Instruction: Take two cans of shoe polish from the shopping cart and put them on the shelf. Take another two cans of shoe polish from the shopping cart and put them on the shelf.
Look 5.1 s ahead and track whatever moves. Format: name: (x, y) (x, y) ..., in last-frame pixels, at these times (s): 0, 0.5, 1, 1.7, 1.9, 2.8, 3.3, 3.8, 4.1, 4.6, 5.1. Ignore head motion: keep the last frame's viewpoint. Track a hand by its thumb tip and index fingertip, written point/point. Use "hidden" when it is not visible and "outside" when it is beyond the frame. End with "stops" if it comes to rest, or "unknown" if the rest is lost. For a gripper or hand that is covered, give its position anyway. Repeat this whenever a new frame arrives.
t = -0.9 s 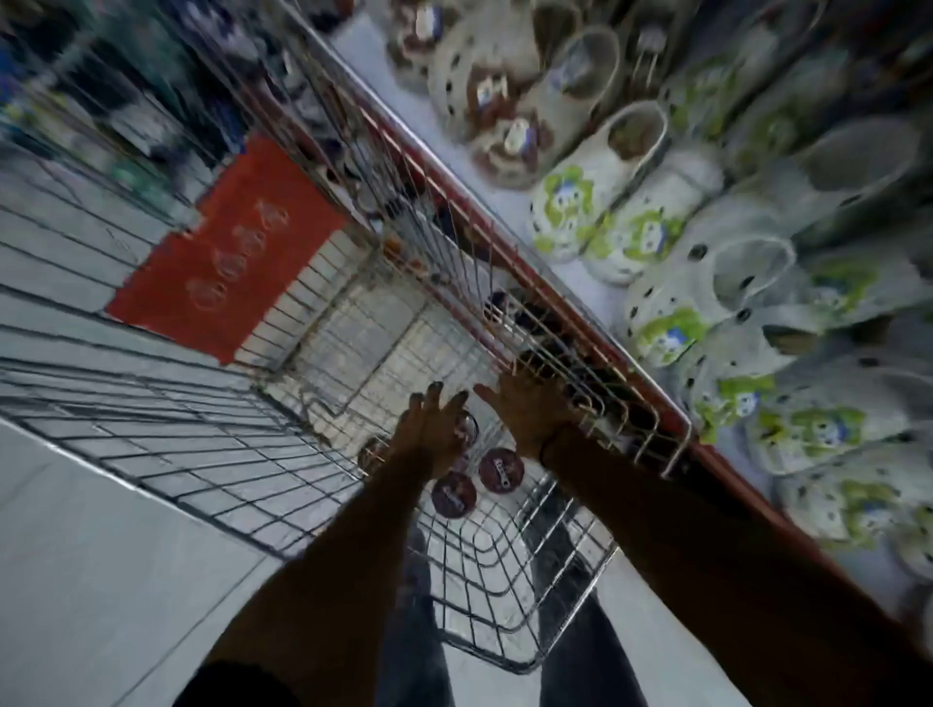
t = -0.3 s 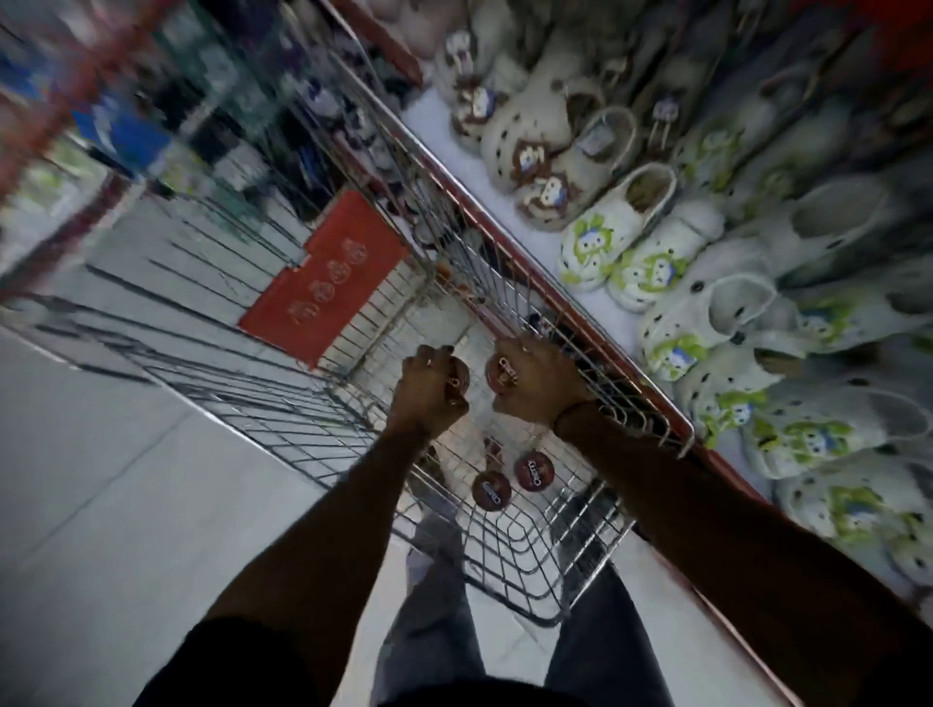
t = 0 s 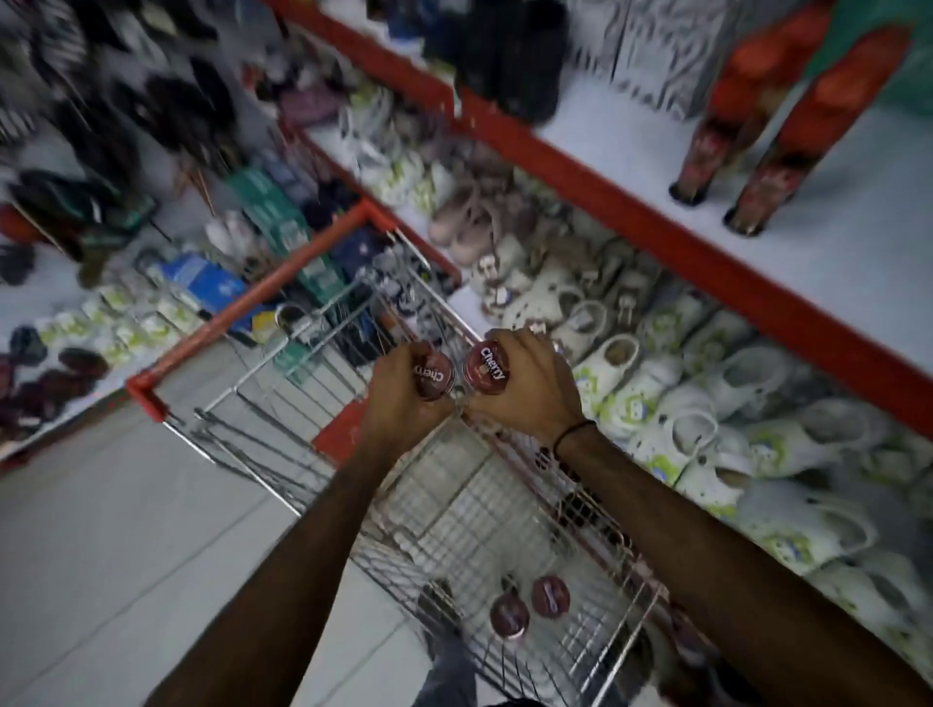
round Cherry shoe polish tin: (430, 375) (767, 249) (912, 246) (917, 227) stops
round Cherry shoe polish tin: (488, 367) (891, 247) outside outside stops
round Cherry shoe polish tin: (509, 617) (509, 617) (509, 617) (509, 617) (509, 617) (511, 576) (510, 439) (807, 254) outside outside outside
round Cherry shoe polish tin: (550, 596) (550, 596) (550, 596) (550, 596) (550, 596) (557, 512) (564, 442) (911, 294) outside outside outside
left hand: (450, 394)/(431, 359) (774, 299)/(791, 219) outside (932, 217)/outside (765, 277)/(770, 266) (528, 632)/(512, 575) (527, 461)/(503, 419) (808, 299)/(813, 220) (923, 333)/(907, 286) outside (915, 250)/outside
right hand: (470, 394)/(491, 336) (866, 267)/outside outside outside (857, 306)/(857, 316) (540, 586)/(534, 558) (547, 469)/(568, 422) (840, 328)/outside outside outside outside

